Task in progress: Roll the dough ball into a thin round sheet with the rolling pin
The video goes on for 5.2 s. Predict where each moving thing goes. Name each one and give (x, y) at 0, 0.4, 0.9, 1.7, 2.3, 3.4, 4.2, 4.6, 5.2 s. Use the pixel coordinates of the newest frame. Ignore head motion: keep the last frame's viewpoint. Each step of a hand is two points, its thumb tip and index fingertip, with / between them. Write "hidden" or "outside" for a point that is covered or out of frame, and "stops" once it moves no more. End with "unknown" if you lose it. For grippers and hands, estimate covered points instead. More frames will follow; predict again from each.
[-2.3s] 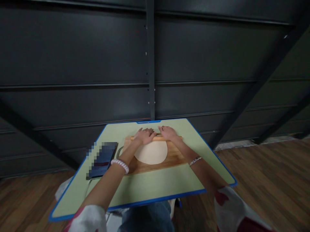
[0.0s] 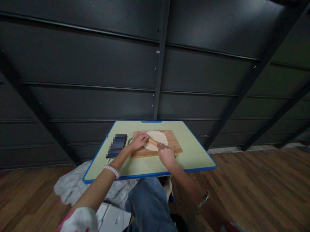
wooden rolling pin: (155, 143) (156, 143) (152, 145) (150, 148) (153, 147) (148, 136) (147, 135) (148, 138) (150, 141)
left hand: (148, 136)/(150, 140) (148, 140)/(151, 140) (144, 148)/(148, 142) (145, 159)/(149, 151) (153, 157)/(150, 147) (149, 128)/(144, 131) (146, 127)/(143, 127) (149, 133)/(146, 131) (151, 144)/(149, 137)
right hand: (160, 149)/(158, 145) (162, 147)/(160, 145) (161, 146)/(158, 144) (160, 145)/(158, 143) (164, 148)/(158, 143) (149, 123)/(149, 124) (150, 123)/(150, 125) (154, 128)/(156, 127) (157, 140)/(157, 136)

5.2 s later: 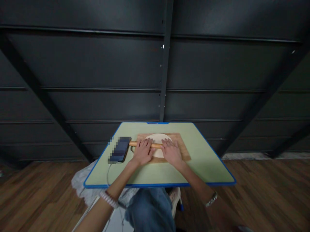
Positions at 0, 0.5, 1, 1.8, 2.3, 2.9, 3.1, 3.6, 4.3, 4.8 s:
wooden rolling pin: (154, 146) (154, 152) (157, 145) (160, 141) (159, 135) (160, 136) (160, 138) (159, 143) (158, 146) (157, 150)
left hand: (154, 149)/(153, 140) (149, 160)/(152, 150) (147, 152)/(148, 142) (156, 143)/(153, 135) (159, 129)/(156, 130) (156, 131)/(156, 125) (155, 133)/(155, 130) (154, 145)/(154, 141) (147, 156)/(152, 145) (149, 151)/(150, 143)
right hand: (162, 145)/(162, 140) (167, 156)/(162, 151) (171, 149)/(167, 143) (161, 141)/(165, 134) (161, 127)/(164, 130) (161, 131)/(161, 130) (161, 134)/(161, 132) (158, 147)/(156, 140) (162, 149)/(156, 143) (161, 151)/(155, 149)

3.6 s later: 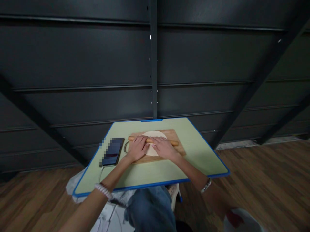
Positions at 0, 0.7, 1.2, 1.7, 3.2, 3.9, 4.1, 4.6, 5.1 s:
wooden rolling pin: (153, 141) (152, 144) (151, 148) (150, 149) (154, 150) (155, 147) (156, 145) (158, 139) (155, 136)
left hand: (148, 144)/(148, 139) (141, 155)/(147, 143) (143, 150)/(144, 141) (140, 157)/(142, 148) (139, 152)/(140, 149) (152, 151)/(152, 140) (156, 144)/(155, 136) (160, 136)/(159, 132) (160, 128)/(156, 125)
right hand: (152, 146)/(150, 138) (157, 147)/(150, 141) (155, 149)/(150, 147) (153, 150)/(148, 147) (172, 153)/(169, 147) (160, 154)/(166, 143) (162, 145)/(167, 138) (166, 130)/(166, 130) (165, 119)/(166, 122)

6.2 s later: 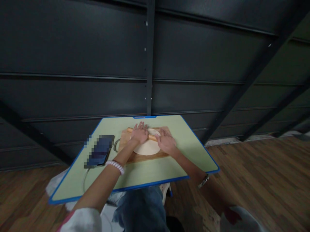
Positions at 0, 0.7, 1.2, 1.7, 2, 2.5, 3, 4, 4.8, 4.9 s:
wooden rolling pin: (151, 137) (147, 144) (143, 147) (139, 140) (138, 136) (137, 134) (139, 136) (143, 143) (147, 139) (146, 138)
left hand: (147, 131)/(146, 127) (139, 139)/(141, 137) (133, 152)/(137, 145) (141, 143)/(136, 134) (137, 132)/(133, 132) (136, 129)/(132, 128) (142, 136)/(135, 132) (155, 154)/(147, 141) (144, 140)/(140, 131) (144, 139)/(141, 131)
right hand: (156, 135)/(161, 129) (153, 155)/(150, 145) (150, 158)/(151, 147) (149, 133)/(147, 129) (141, 126)/(140, 124) (135, 119)/(137, 119) (144, 125)/(144, 125) (160, 138)/(158, 132) (152, 143)/(155, 133) (152, 142)/(155, 133)

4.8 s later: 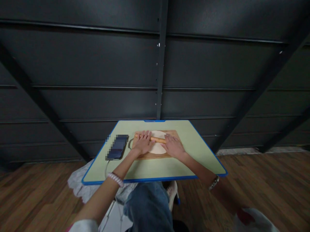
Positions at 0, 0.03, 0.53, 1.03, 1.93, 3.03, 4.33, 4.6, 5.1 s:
wooden rolling pin: (156, 140) (156, 139) (158, 136) (158, 134) (157, 137) (155, 144) (152, 142) (152, 139) (151, 135)
left hand: (154, 141)/(151, 133) (154, 140)/(151, 133) (156, 131)/(156, 128) unknown
right hand: (161, 144)/(164, 136) (161, 143)/(165, 135) (162, 134)/(164, 131) (163, 132)/(163, 131) (159, 140)/(156, 134) (153, 154)/(153, 142) (163, 137)/(163, 132) (160, 131)/(160, 128) (156, 122)/(157, 123)

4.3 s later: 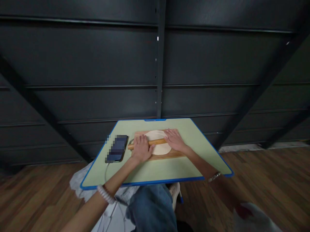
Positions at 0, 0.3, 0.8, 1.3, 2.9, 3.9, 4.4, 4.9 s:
wooden rolling pin: (153, 142) (153, 138) (152, 134) (152, 136) (153, 142) (154, 132) (154, 134) (153, 139)
left hand: (153, 145)/(145, 136) (152, 135)/(145, 130) (150, 124)/(145, 128) (150, 131)/(148, 129) (156, 147)/(151, 137) (151, 124)/(150, 127) (154, 128)/(154, 128) (154, 144)/(153, 134)
right hand: (164, 137)/(164, 132) (161, 130)/(160, 128) (157, 121)/(157, 122) (158, 127)/(158, 127) (159, 145)/(165, 136) (158, 123)/(159, 126) (156, 127)/(157, 127) (156, 141)/(156, 134)

